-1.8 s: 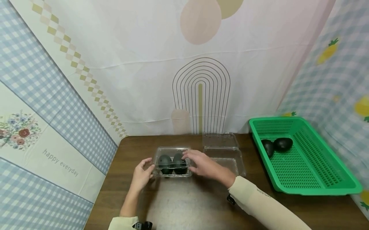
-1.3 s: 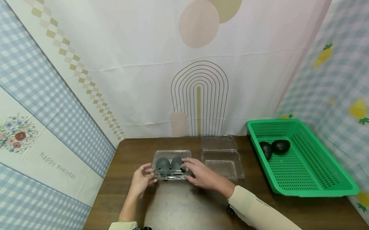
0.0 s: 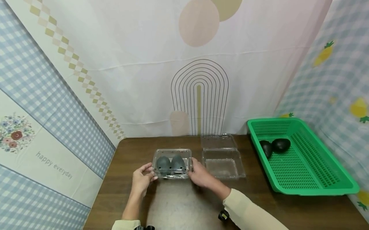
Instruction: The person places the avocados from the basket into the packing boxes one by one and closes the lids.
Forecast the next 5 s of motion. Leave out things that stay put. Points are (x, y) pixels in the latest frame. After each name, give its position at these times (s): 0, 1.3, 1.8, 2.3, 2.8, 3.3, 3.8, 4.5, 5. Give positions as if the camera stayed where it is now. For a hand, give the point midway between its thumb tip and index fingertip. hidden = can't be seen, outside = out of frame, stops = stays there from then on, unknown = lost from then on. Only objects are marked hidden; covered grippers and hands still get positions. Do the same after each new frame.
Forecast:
left hand: (155, 168) (155, 169) (154, 168) (150, 159) (156, 153) (171, 151) (186, 154) (201, 160) (205, 162)
right hand: (191, 164) (192, 166) (192, 166) (191, 170) (207, 168) (226, 168) (242, 159) (266, 144) (276, 136)

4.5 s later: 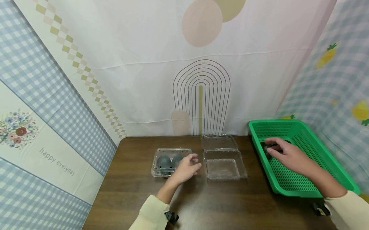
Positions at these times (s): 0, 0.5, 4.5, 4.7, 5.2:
dark green avocado: (280, 146) (280, 146) (282, 138) (281, 137) (278, 134)
left hand: (201, 160) (205, 162) (210, 159) stops
right hand: (266, 145) (277, 137) (286, 132) (286, 130) (282, 128)

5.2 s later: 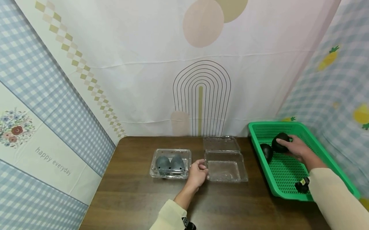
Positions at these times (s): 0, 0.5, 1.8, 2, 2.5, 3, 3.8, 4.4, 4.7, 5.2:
dark green avocado: (280, 143) (276, 141) (245, 151) (239, 153) (227, 160) (220, 164) (215, 167) stops
right hand: (285, 136) (279, 135) (244, 143) (237, 146) (225, 155) (220, 160) (216, 163) stops

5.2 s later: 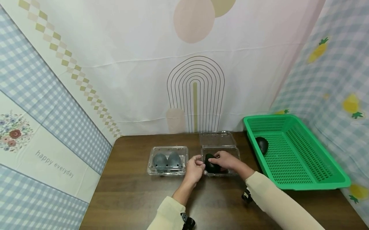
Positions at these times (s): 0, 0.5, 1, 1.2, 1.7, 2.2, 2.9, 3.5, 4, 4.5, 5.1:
right hand: (213, 158) (216, 157) (227, 147) (236, 143) (255, 132) (266, 130) (267, 135) (265, 140) (264, 140) (264, 140) (269, 135)

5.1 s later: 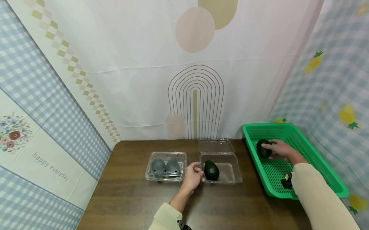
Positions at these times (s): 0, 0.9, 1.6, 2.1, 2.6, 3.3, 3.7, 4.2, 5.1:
dark green avocado: (264, 149) (262, 142) (247, 149) (237, 155) (229, 161) (224, 165) stops
right hand: (267, 142) (265, 135) (248, 142) (238, 148) (230, 155) (225, 159) (224, 161) (224, 161) (226, 158)

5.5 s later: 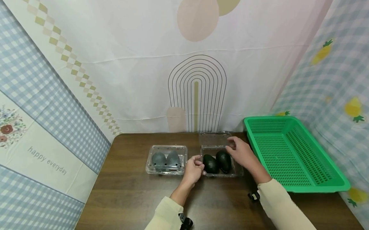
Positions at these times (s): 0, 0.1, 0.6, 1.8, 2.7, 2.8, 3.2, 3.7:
left hand: (204, 161) (204, 160) (204, 161) (204, 161) (204, 160) (204, 160) (204, 160) (198, 144)
right hand: (228, 142) (229, 138) (231, 130) (236, 138) (235, 127) (235, 126) (236, 124) (238, 128)

